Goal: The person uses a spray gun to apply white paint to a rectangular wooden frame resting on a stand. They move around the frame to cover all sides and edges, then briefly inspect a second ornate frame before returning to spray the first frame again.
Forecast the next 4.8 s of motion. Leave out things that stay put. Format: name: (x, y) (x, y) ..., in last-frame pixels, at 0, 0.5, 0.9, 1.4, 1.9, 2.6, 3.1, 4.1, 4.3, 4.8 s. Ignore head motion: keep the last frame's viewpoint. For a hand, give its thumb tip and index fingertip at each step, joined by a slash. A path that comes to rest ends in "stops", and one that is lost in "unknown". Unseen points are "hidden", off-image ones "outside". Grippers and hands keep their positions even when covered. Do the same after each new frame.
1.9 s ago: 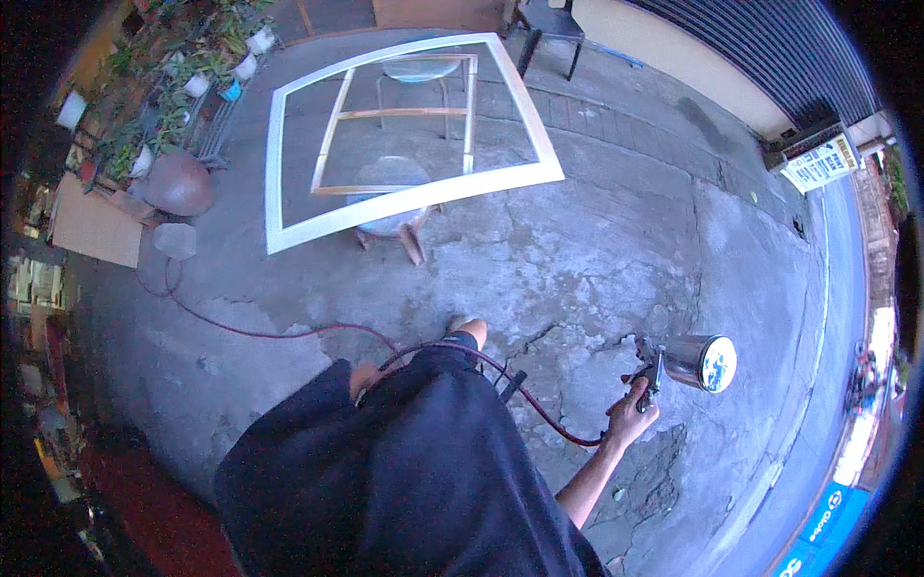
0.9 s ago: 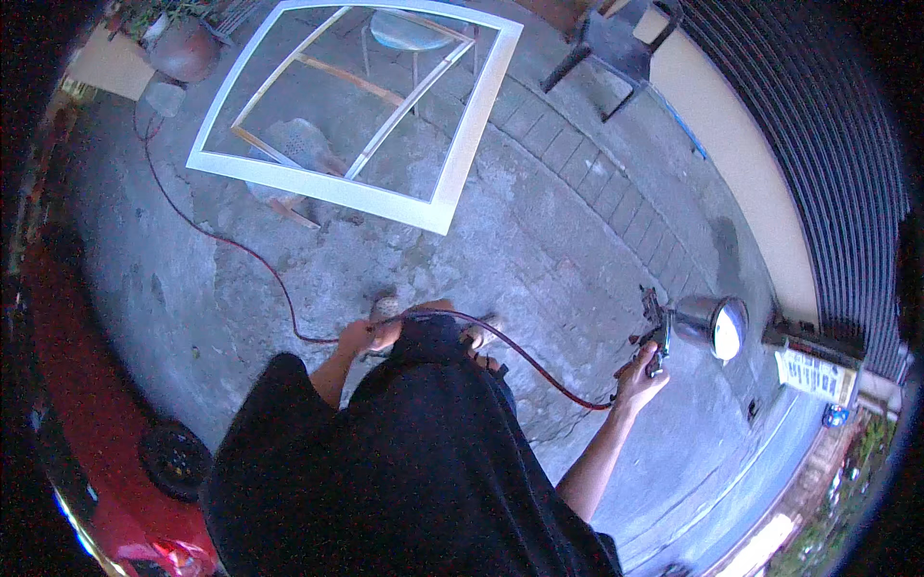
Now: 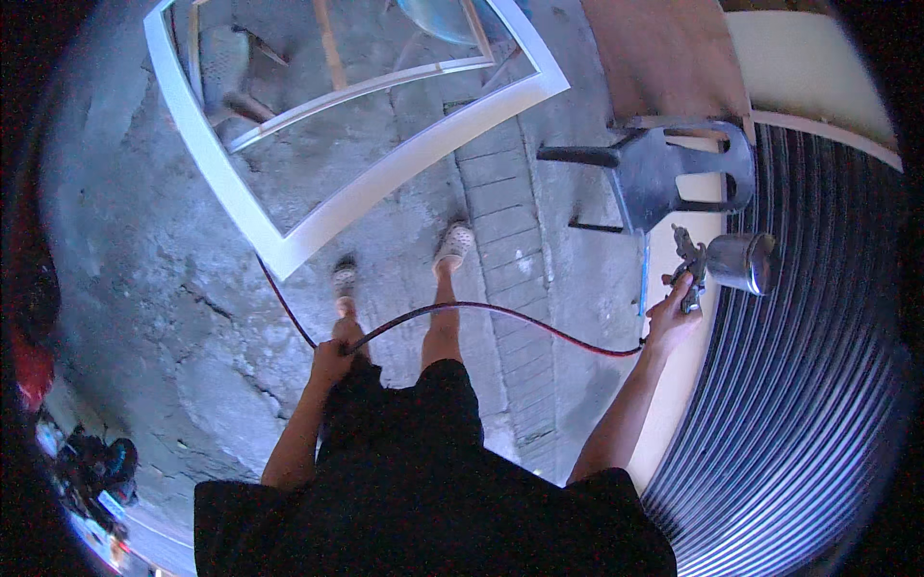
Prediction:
metal spray gun with paint cup: (719, 264) (678, 103) (599, 105) (547, 133) (509, 129) (638, 105) (549, 143) (635, 98) (635, 114) (536, 165)
red air hose: (469, 304) (513, 215) (468, 243) (427, 269) (422, 273) (480, 207) (420, 268) (489, 213) (473, 209) (402, 278)
left hand: (359, 346)/(352, 346) (437, 290)/(429, 299) (382, 327)/(380, 327) (347, 347)/(348, 351) (355, 340)/(354, 347) (415, 313)/(411, 313) (352, 352)/(352, 360) (415, 302)/(409, 308) (405, 306)/(400, 312) (339, 354)/(337, 367)
right hand: (686, 271)/(670, 277) (658, 111)/(653, 126) (583, 126)/(580, 136) (523, 179)/(525, 183) (502, 177)/(504, 175) (619, 106)/(615, 118) (521, 180)/(523, 186) (615, 105)/(615, 113) (613, 116)/(608, 126) (510, 199)/(508, 204)

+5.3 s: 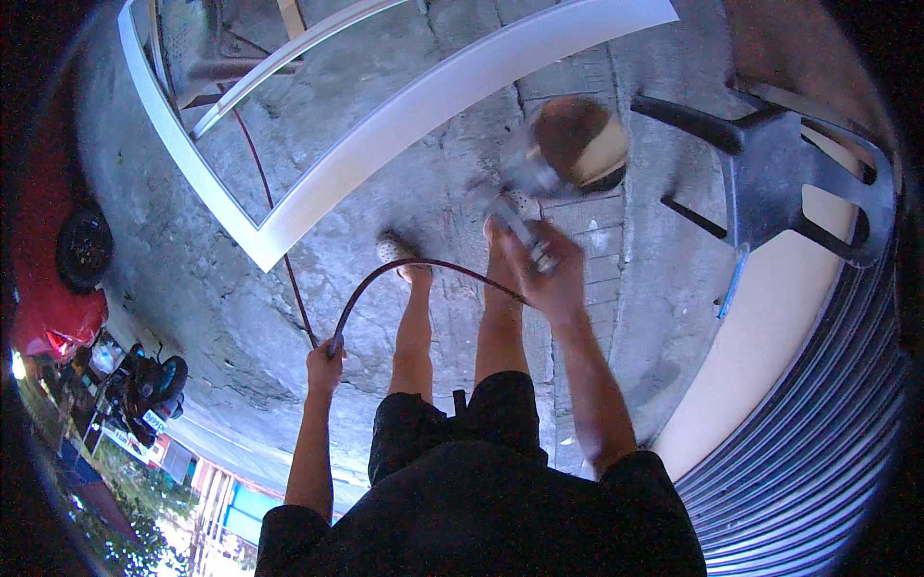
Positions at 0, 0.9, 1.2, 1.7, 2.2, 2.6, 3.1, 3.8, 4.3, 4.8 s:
metal spray gun with paint cup: (552, 166) (770, 88) (663, 119) (499, 211) (737, 70) (794, 87) (593, 146) (734, 66) (764, 84) (467, 181)
red air hose: (413, 261) (511, 194) (452, 245) (384, 275) (496, 212) (520, 185) (407, 268) (483, 217) (469, 227) (347, 281)
left hand: (341, 338)/(341, 351) (398, 315)/(396, 315) (344, 336)/(344, 341) (318, 346)/(320, 354) (383, 325)/(382, 327) (397, 326)/(396, 320) (311, 351)/(312, 354) (352, 338)/(351, 336) (347, 343)/(344, 343) (254, 349)/(256, 350)
right hand: (513, 235)/(518, 218) (738, 92)/(723, 102) (610, 162)/(607, 164) (450, 279)/(466, 267) (707, 93)/(697, 101) (760, 79)/(748, 97) (534, 208)/(538, 208) (690, 74)/(684, 98) (724, 84)/(714, 108) (419, 226)/(431, 227)

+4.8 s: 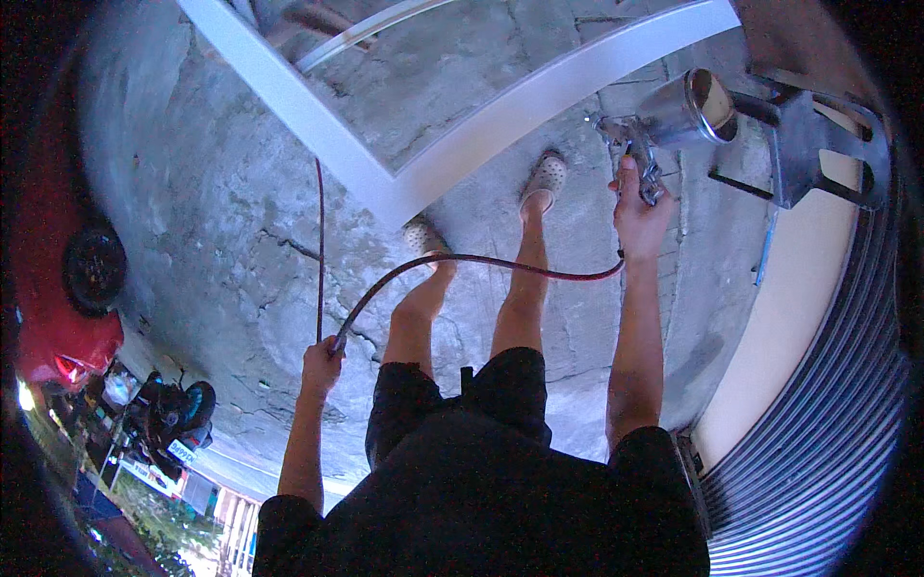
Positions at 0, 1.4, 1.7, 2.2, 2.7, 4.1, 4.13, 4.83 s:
metal spray gun with paint cup: (664, 124) (784, 112) (705, 144) (480, 264) (570, 181) (432, 326) (433, 324) (676, 149)
red air hose: (455, 257) (513, 228) (455, 253) (361, 313) (410, 292) (353, 331) (354, 331) (449, 256)
left hand: (342, 345)/(342, 347) (401, 357)/(401, 349) (366, 362)/(364, 354) (294, 382)/(295, 380) (329, 372)/(327, 375) (299, 382)/(298, 381) (300, 382)/(299, 382) (348, 353)/(347, 365)
right hand: (623, 160)/(618, 167) (739, 102)/(736, 120) (667, 159)/(658, 165) (442, 319)/(450, 311) (523, 239)/(533, 239) (416, 369)/(426, 348) (417, 370)/(429, 344) (633, 169)/(627, 174)

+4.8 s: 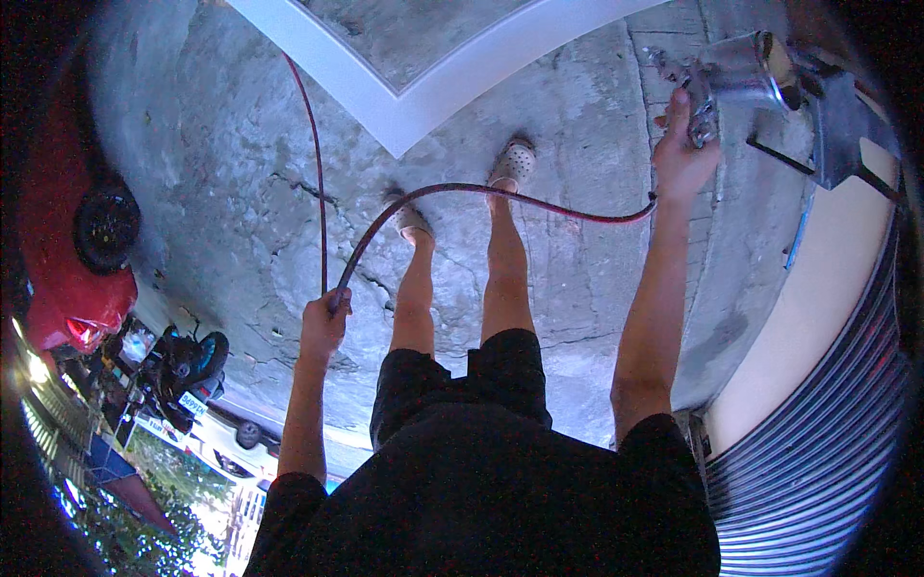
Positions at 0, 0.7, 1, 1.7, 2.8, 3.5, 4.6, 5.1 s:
metal spray gun with paint cup: (725, 79) (739, 89) (608, 142) (491, 177) (647, 108) (522, 145) (496, 135) (319, 310)
red air hose: (465, 188) (466, 200) (393, 234) (373, 247) (405, 221) (374, 246) (375, 254) (374, 242)
left hand: (347, 291)/(346, 305) (343, 299)/(340, 303) (293, 307)/(294, 306) (287, 296)/(287, 300) (285, 295)/(286, 293) (276, 305)/(277, 304) (283, 310)/(285, 307) (314, 300)/(317, 299)
right hand: (677, 95)/(669, 104) (695, 100)/(685, 117) (551, 186)/(552, 191) (449, 252)/(461, 250) (593, 145)/(587, 160) (466, 224)/(480, 221) (459, 213)/(463, 212) (303, 387)/(317, 342)

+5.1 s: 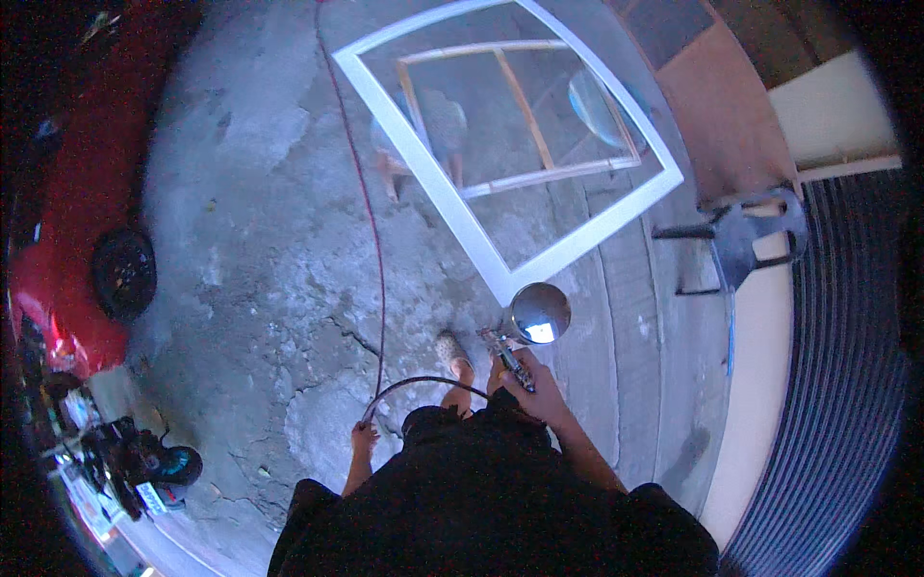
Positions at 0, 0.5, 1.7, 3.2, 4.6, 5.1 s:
metal spray gun with paint cup: (528, 326) (430, 230) (295, 19) outside outside hidden
red air hose: (427, 379) (390, 331) (296, 272) (202, 104) outside outside
left hand: (367, 420)/(368, 421) (341, 397)/(345, 404) (289, 291)/(289, 297) (166, 138)/(162, 150) (182, 44)/(182, 49) (190, 15)/(192, 20)
right hand: (498, 377)/(505, 356) (417, 307)/(423, 288) (287, 61)/(299, 58) outside outside unknown

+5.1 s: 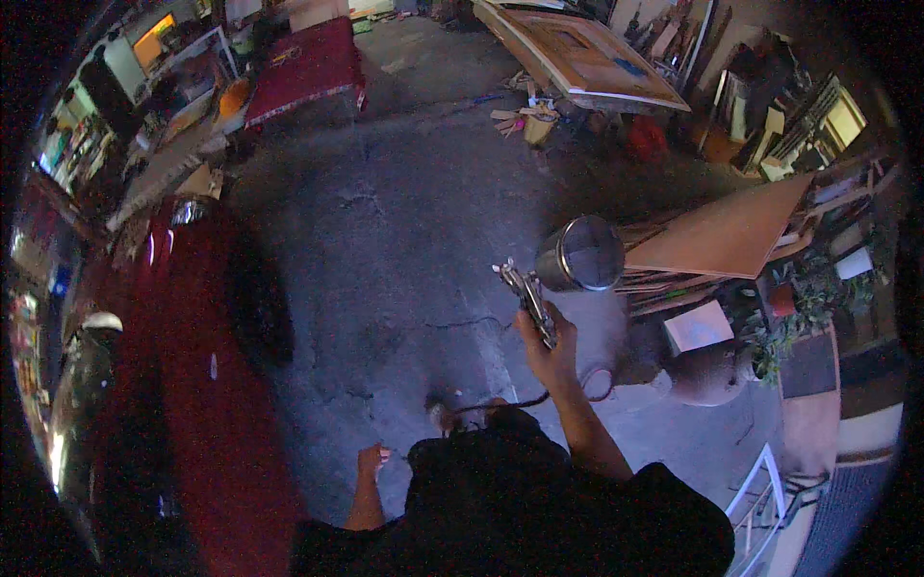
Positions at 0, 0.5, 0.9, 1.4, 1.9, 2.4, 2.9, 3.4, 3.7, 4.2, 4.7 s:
metal spray gun with paint cup: (563, 265) (551, 151) (486, 81) (468, 60) (449, 33) (448, 10) (454, 18) (431, 20) (440, 13) (465, 34) (491, 41)
red air hose: (498, 405) (564, 230) (560, 146) (551, 113) (470, 70) (472, 42) (462, 27) (447, 32) (459, 33) (472, 62) (479, 64)
left hand: (388, 443)/(393, 446) (375, 321)/(382, 327) (470, 141)/(482, 153) (462, 79)/(476, 90) (446, 42)/(457, 54) (445, 20)/(454, 26) (446, 14)/(453, 25) (427, 20)/(435, 25) (442, 20)/(444, 23) (461, 40)/(464, 47) (479, 45)/(481, 54)
right hand: (528, 319)/(532, 318) (509, 178)/(513, 179) (469, 95)/(476, 95) (463, 64)/(476, 56) (557, 87)/(576, 82) (542, 75)/(559, 68) (506, 41)/(520, 31) (484, 21)/(497, 15) (491, 24)/(505, 20) (531, 71)/(548, 71) (552, 104)/(556, 109)

